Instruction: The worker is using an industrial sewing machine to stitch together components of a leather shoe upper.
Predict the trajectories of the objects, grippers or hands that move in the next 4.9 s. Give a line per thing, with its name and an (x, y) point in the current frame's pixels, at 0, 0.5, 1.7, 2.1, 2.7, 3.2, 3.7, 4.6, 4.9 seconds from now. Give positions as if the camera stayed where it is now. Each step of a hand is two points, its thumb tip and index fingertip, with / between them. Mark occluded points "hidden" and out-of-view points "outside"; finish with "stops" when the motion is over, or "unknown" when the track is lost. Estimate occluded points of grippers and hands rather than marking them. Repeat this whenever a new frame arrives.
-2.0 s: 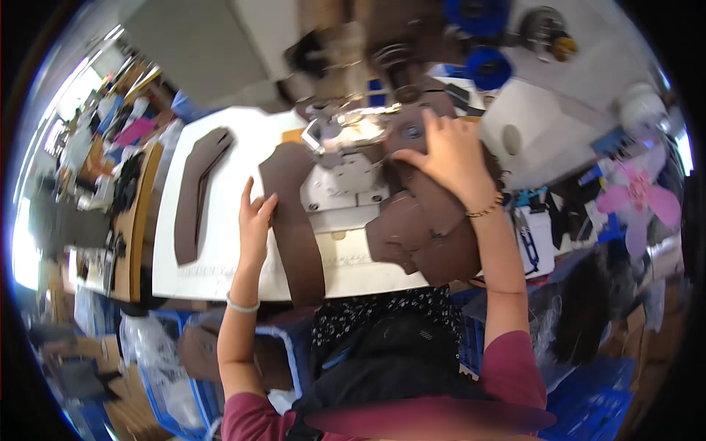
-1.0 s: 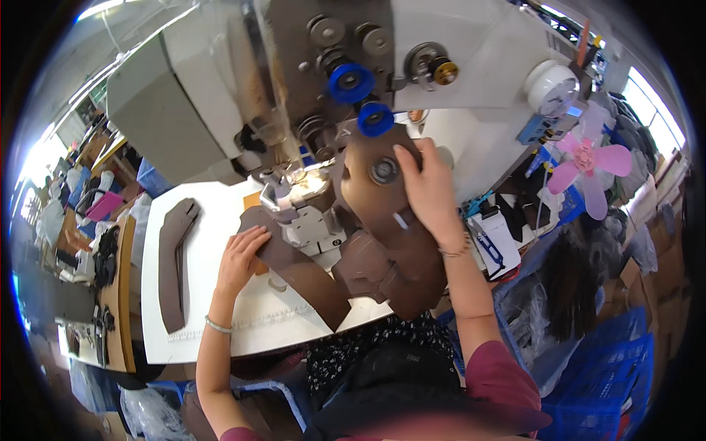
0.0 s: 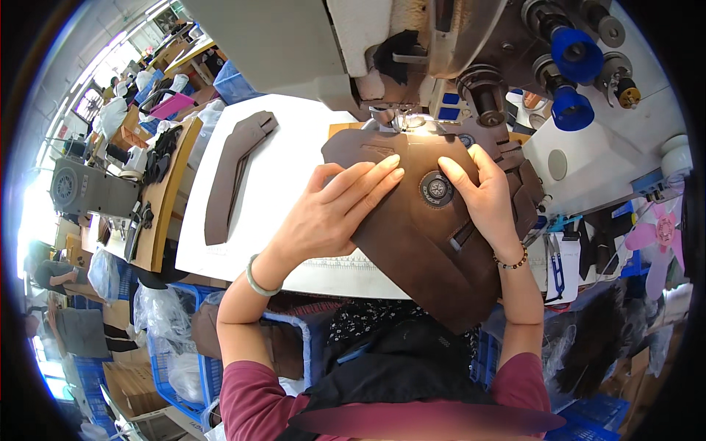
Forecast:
long curved brown leather strip: (388, 229) (388, 233) (390, 223) (388, 224) (389, 224) (389, 225) (389, 223) (386, 213) (386, 213)
brown leather shoe upper with round badge: (458, 226) (462, 230) (467, 222) (467, 225) (468, 225) (466, 225) (466, 223) (467, 217) (469, 217)
left hand: (356, 221)/(395, 177) (361, 228)/(396, 174) (356, 226)/(405, 163) stops
right hand: (441, 163)/(451, 167) (446, 161)/(442, 153) (454, 154)/(447, 145) (453, 158)/(446, 138) (449, 156)/(446, 136) (449, 153)/(446, 138) (451, 150)/(441, 138) (447, 142)/(445, 137) (443, 157)/(442, 140)

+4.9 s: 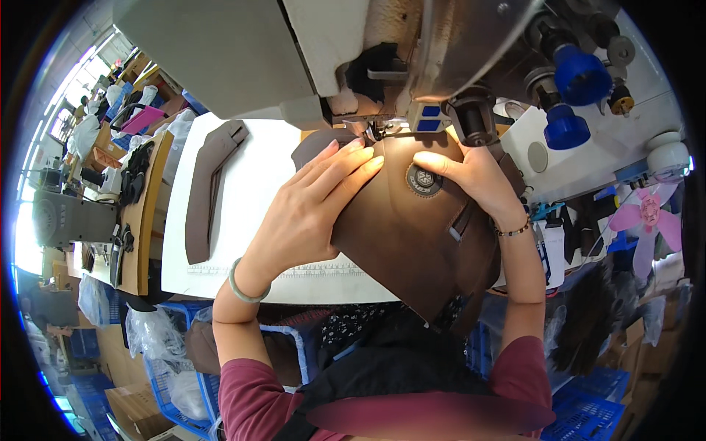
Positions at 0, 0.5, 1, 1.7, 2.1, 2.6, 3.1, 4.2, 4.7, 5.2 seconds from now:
long curved brown leather strip: (366, 223) (359, 237) (373, 239) (381, 242) (378, 229) (381, 215) (378, 205) (382, 211) (387, 210) (390, 200)
brown leather shoe upper with round badge: (451, 218) (450, 219) (451, 219) (457, 221) (457, 211) (457, 201) (457, 192) (455, 189) (460, 193) (459, 187)
left hand: (347, 225)/(379, 167) (357, 218)/(366, 183) (367, 215)/(378, 197) (370, 217)/(377, 198) (371, 204)/(377, 189) (369, 199)/(376, 178) (365, 190)/(376, 169) (363, 197)/(379, 173) (376, 202)/(383, 181) (371, 195)/(382, 172)
right hand: (421, 160)/(419, 141) (424, 188)/(409, 161) (426, 188)/(410, 158) (435, 165)/(439, 164) (439, 143)/(440, 149) (447, 123)/(460, 150) (448, 118)/(460, 142) (439, 137)/(458, 146) (438, 144)/(463, 151) (447, 132)/(451, 136)

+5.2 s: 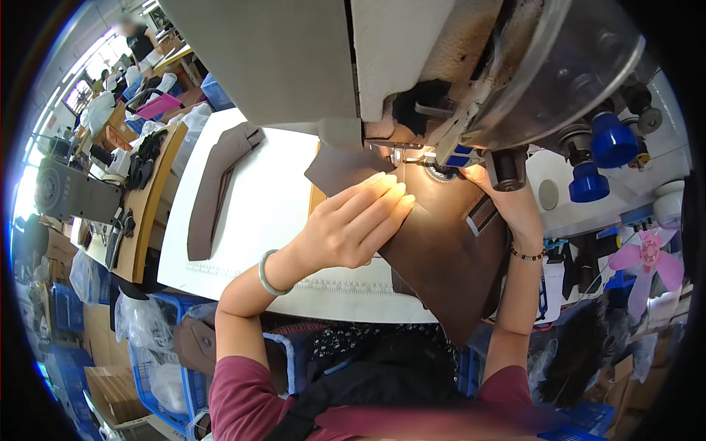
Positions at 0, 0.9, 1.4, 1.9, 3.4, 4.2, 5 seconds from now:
long curved brown leather strip: (404, 225) (401, 217) (405, 214) (412, 210) (394, 220) (378, 212) (378, 208)
brown leather shoe upper with round badge: (471, 218) (470, 208) (465, 204) (487, 185) (455, 220) (446, 219) (440, 216)
left hand: (385, 217)/(399, 196) (392, 204)/(403, 185) (388, 204)/(407, 186) (385, 194)/(383, 170) (379, 215)/(396, 190) (375, 209)/(390, 175) (383, 229)/(398, 212)
right hand: (466, 163)/(469, 167) (464, 152)/(473, 156) (458, 157)/(467, 150) (457, 162)/(457, 137) (456, 177)/(464, 166) (455, 208)/(445, 187) (458, 204)/(444, 201)

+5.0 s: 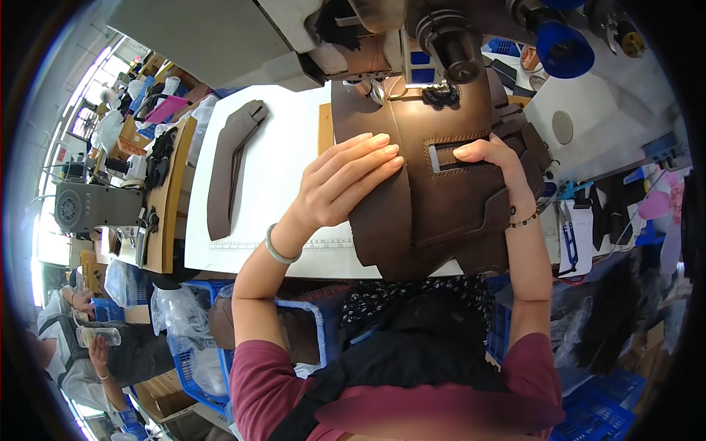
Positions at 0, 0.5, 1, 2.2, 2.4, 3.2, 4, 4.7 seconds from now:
brown leather shoe upper with round badge: (447, 159) (448, 156) (449, 153) (452, 151) (453, 149) (458, 140) stops
left hand: (382, 175)/(394, 155) (381, 176)/(391, 159) (382, 177)/(388, 173) (372, 194)/(388, 176) (349, 186)/(371, 181) (363, 170)/(376, 173) (376, 176)/(367, 184) (379, 177)/(377, 182)
right hand: (463, 143)/(448, 142) (469, 142)/(454, 143) (470, 142)/(460, 137) (473, 142)/(457, 144) (474, 142)/(457, 145) (469, 134)/(454, 133) (471, 135)/(457, 133) (473, 137)/(462, 125)

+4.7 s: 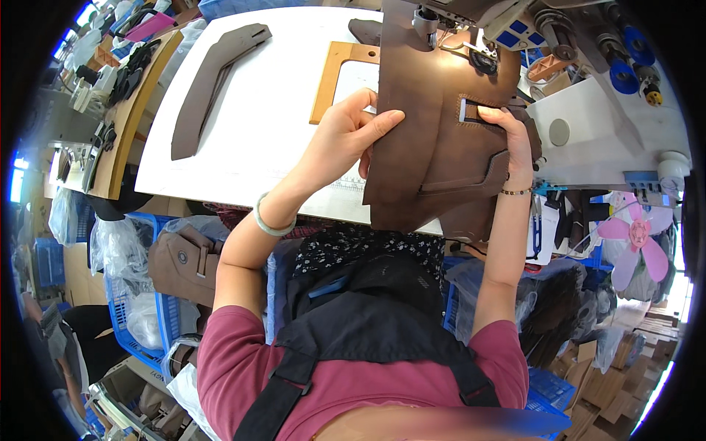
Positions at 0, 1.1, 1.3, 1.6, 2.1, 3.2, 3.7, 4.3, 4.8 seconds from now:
left hand: (400, 115)/(391, 121) (387, 113)/(390, 121) (386, 111)/(393, 120) (389, 124)/(376, 105) (386, 128)/(367, 109) (380, 125)/(363, 107) (385, 130)/(365, 109) (384, 121)/(367, 103) (399, 147)/(399, 137)
right hand: (483, 112)/(474, 99) (436, 152)/(447, 123) (432, 146)/(443, 105) (432, 143)/(440, 106) (433, 143)/(443, 115) (430, 143)/(437, 115) (432, 144)/(437, 122) (471, 148)/(445, 137) (488, 174)/(497, 152)

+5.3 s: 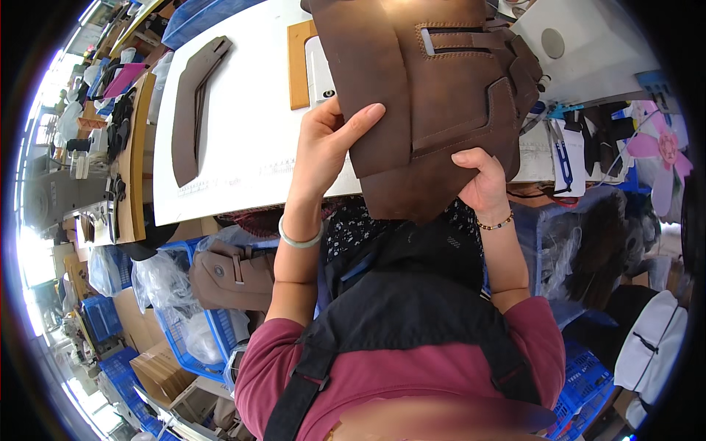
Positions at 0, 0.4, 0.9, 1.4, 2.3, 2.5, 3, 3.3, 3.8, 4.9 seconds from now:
long curved brown leather strip: (366, 53) (368, 54) (363, 51) (357, 46) (353, 49) (355, 50) (358, 48) (357, 51) (357, 49) (358, 55)
left hand: (375, 107)/(382, 101) (379, 106)/(381, 101) (381, 108)/(384, 105) (320, 89)/(337, 85) (364, 75)/(380, 43) (373, 68)/(379, 47) stops
right hand: (464, 158)/(444, 129) (463, 157)/(443, 132) (461, 158)/(442, 126) (456, 164)/(439, 133) (454, 174)/(441, 147) (456, 175)/(441, 147) (456, 176)/(441, 148) (455, 177)/(440, 147) (456, 177)/(440, 143) (458, 21)/(459, 26)

